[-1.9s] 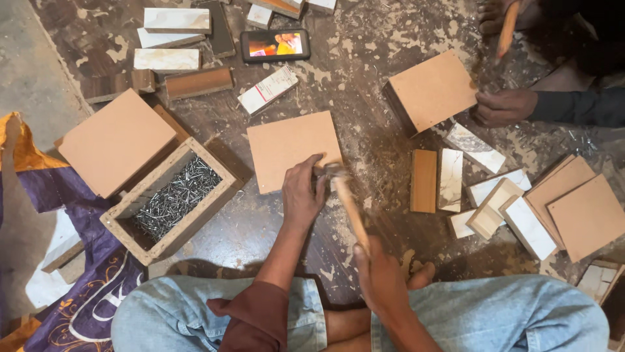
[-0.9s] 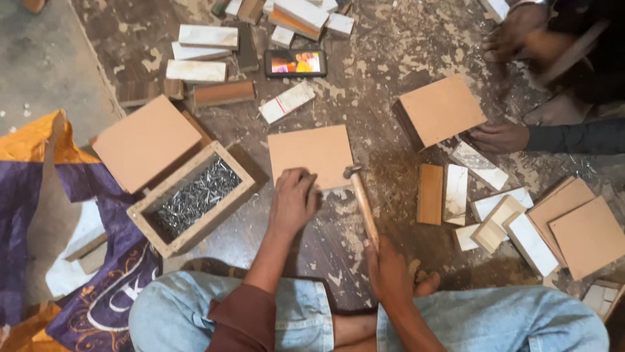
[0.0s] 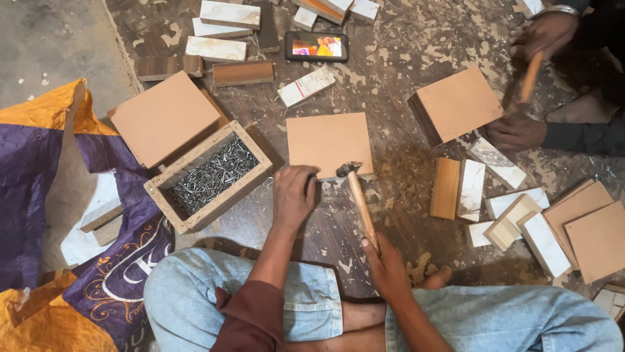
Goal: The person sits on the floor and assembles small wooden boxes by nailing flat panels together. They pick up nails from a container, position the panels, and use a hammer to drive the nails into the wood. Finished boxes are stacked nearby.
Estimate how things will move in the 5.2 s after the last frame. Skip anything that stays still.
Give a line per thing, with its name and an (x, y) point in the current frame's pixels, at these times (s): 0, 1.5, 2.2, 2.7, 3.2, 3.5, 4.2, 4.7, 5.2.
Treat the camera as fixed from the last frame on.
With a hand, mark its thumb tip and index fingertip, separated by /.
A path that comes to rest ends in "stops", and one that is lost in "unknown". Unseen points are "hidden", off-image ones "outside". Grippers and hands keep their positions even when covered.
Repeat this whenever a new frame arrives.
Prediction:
wooden-handled hammer: (361, 205) (350, 190) (397, 180) stops
small wooden box with tan panel: (329, 145) (331, 145) (327, 148) outside outside outside outside outside outside
left hand: (313, 178)/(315, 171) (299, 182)/(300, 173) (299, 174)/(293, 163) (422, 331)/(444, 286) outside outside outside outside outside
right hand: (367, 242)/(368, 242) (358, 233)/(362, 235) (364, 172)/(364, 173) outside outside outside outside outside outside

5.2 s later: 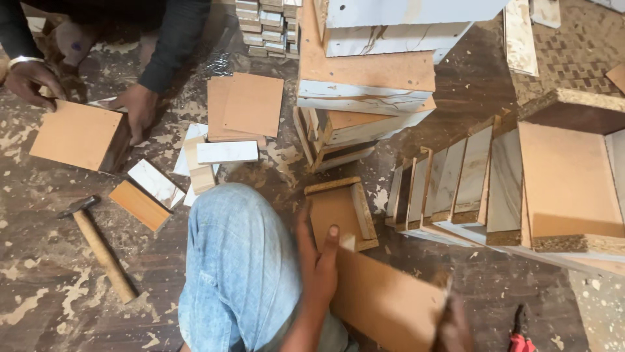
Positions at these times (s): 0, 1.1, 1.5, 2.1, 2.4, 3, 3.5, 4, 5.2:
small wooden box with tan panel: (389, 301) (340, 215) (345, 204) (347, 211) (347, 211) (347, 211) (347, 211) (347, 211) hidden
tall stack of open wooden boxes: (513, 181) (513, 181) (513, 181) (520, 190) (525, 167) (478, 95) (469, 59) (476, 54) hidden
left hand: (332, 227)/(308, 203) (344, 232)/(311, 206) (371, 248)/(351, 208) (287, 142)/(284, 138) (308, 143)/(308, 141) (297, 144)/(304, 142) (293, 145)/(301, 140) (302, 143)/(308, 141) (122, 311)/(126, 299)
right hand: (435, 300)/(438, 280) (358, 256)/(359, 245) (455, 250)/(448, 249) (443, 226)/(427, 231) (442, 210)/(426, 218) (431, 153)/(428, 155) (411, 124)/(414, 121) (404, 125)/(410, 128) (120, 224)/(125, 218)

